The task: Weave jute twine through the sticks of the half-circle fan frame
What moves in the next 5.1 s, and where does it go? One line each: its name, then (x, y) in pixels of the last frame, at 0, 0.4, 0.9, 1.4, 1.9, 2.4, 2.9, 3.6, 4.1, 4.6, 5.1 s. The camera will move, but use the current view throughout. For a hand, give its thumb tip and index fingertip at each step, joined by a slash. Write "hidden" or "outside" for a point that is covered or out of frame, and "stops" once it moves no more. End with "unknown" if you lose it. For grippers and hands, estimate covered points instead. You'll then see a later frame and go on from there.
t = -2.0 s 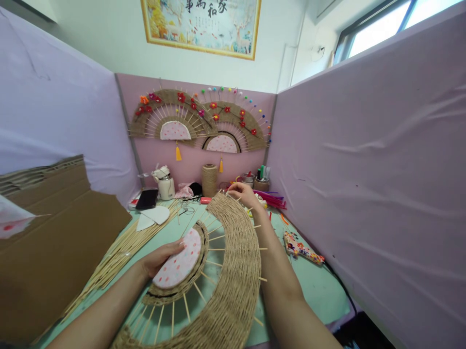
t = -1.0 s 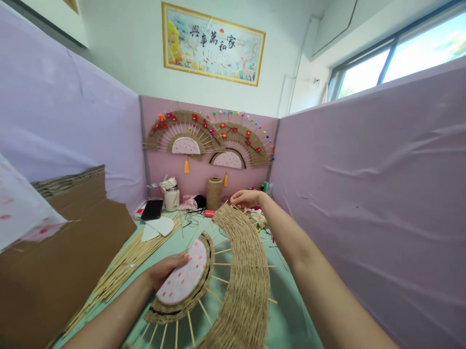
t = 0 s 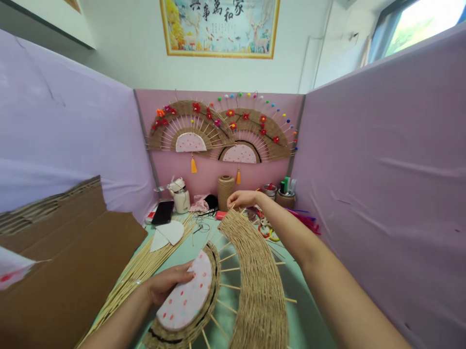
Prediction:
half-circle woven fan frame: (227, 291) (227, 286) (209, 304) (202, 305) (207, 314) (208, 323) (203, 329) (187, 338) (171, 344) (184, 345) (194, 347)
loose jute twine strand: (230, 207) (225, 208) (214, 210) (215, 214) (218, 226) (214, 231) (215, 217) (233, 212) (285, 209) (239, 228) (202, 228)
left hand: (194, 275)/(206, 261) (194, 274)/(205, 263) (176, 286)/(185, 263) (161, 303)/(174, 273) (176, 293)/(186, 274) (213, 224)/(211, 233) (203, 220)/(201, 228) (184, 219)/(182, 225) (165, 223)/(164, 228) (180, 221)/(179, 227) (191, 221)/(191, 226)
right hand: (230, 209)/(230, 209) (227, 210)/(228, 209) (217, 212)/(215, 210) (220, 215)/(216, 214) (220, 234)/(212, 230) (220, 239)/(210, 236) (225, 219)/(223, 221) (259, 210)/(258, 207) (336, 182)/(335, 183) (236, 203)/(229, 202) (202, 231)/(198, 229)

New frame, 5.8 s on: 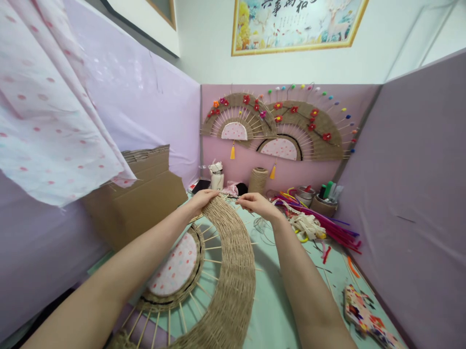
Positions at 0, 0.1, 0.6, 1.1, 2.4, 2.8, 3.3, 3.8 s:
half-circle woven fan frame: (205, 273) (206, 273) (203, 275) (203, 281) (212, 249) (222, 244) (230, 248) (229, 248)
loose jute twine strand: (236, 200) (237, 201) (240, 216) (240, 226) (251, 195) (261, 190) (263, 194) (260, 197)
left hand: (222, 192)/(220, 196) (221, 192)/(219, 196) (218, 196)/(217, 200) (202, 222)/(202, 223) (197, 211)/(196, 207) (205, 206)/(203, 202) (209, 215)/(207, 212) (206, 215)/(204, 212)
right hand: (238, 201)/(237, 205) (239, 202)/(239, 206) (242, 216)/(239, 219) (242, 228)/(239, 229) (254, 195)/(251, 197) (263, 189)/(259, 194) (264, 193)/(265, 201) (262, 200)/(260, 201)

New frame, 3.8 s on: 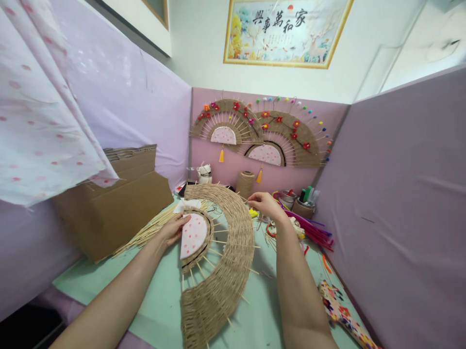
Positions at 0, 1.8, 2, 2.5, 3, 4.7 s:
jute twine spool: (245, 184) (245, 184) (245, 184) (245, 184) (245, 174) (207, 194)
loose jute twine strand: (247, 200) (244, 225) (243, 218) (247, 202) (247, 202) (280, 204)
left hand: (192, 218)/(190, 214) (188, 221)/(180, 222) (210, 200)/(205, 192) (253, 177)/(249, 174) (239, 166)/(237, 163) (188, 183)/(192, 184)
right hand: (249, 203)/(247, 204) (243, 230)/(246, 234) (241, 222)/(244, 223) (245, 206)/(246, 206) (267, 183)/(268, 181) (347, 190)/(335, 187)

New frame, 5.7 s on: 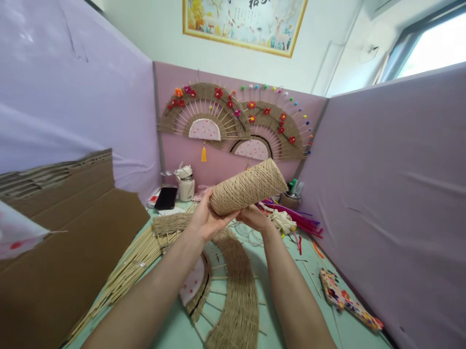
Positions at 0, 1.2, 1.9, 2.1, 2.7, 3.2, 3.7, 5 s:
jute twine spool: (248, 188) (203, 183) (212, 186) (203, 186) (211, 182) (220, 183) (207, 178) (197, 186)
loose jute twine strand: (249, 233) (254, 234) (261, 234) (260, 234) (259, 236) (251, 238) (259, 242) (260, 241)
left hand: (213, 189)/(224, 190) (174, 181)/(175, 182) (185, 180)/(186, 183) (180, 178)/(179, 177) (180, 180)/(183, 179) (188, 183)/(190, 181) (176, 179)/(179, 178) (168, 175)/(165, 172)
right hand: (235, 210)/(237, 211) (270, 203)/(275, 203) (302, 183)/(294, 189) (329, 190)/(315, 190) (265, 209)/(270, 211) (238, 201)/(238, 209) (354, 205)/(350, 203) (352, 204)/(351, 203)

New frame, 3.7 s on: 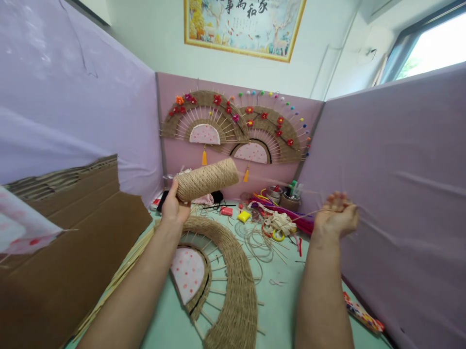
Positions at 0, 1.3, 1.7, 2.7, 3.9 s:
jute twine spool: (207, 180) (197, 188) (211, 190) (201, 190) (226, 181)
loose jute twine strand: (258, 242) (259, 242) (259, 242) (262, 244) (268, 244)
left hand: (177, 182)/(179, 181) (169, 178)/(167, 175) (181, 178)/(181, 174) (172, 178)/(172, 176) (215, 164)/(215, 166)
right hand: (350, 205)/(346, 203) (348, 205)/(347, 204) (266, 193)/(264, 188) (329, 199)/(323, 202) (379, 201)/(367, 206)

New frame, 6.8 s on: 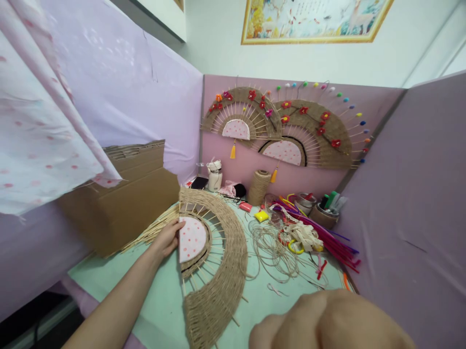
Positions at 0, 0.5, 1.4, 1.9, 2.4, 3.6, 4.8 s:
half-circle woven fan frame: (213, 252) (214, 249) (205, 240) (205, 240) (204, 244) (208, 254) (219, 249)
loose jute twine strand: hidden (273, 249) (274, 255) (273, 264) (271, 260) (257, 260) (272, 260)
left hand: (188, 223)/(187, 220) (182, 220)/(184, 214) (177, 217)/(181, 210) (176, 217)/(179, 209) (177, 218)/(181, 211) (182, 222)/(185, 216) (189, 217)/(192, 211)

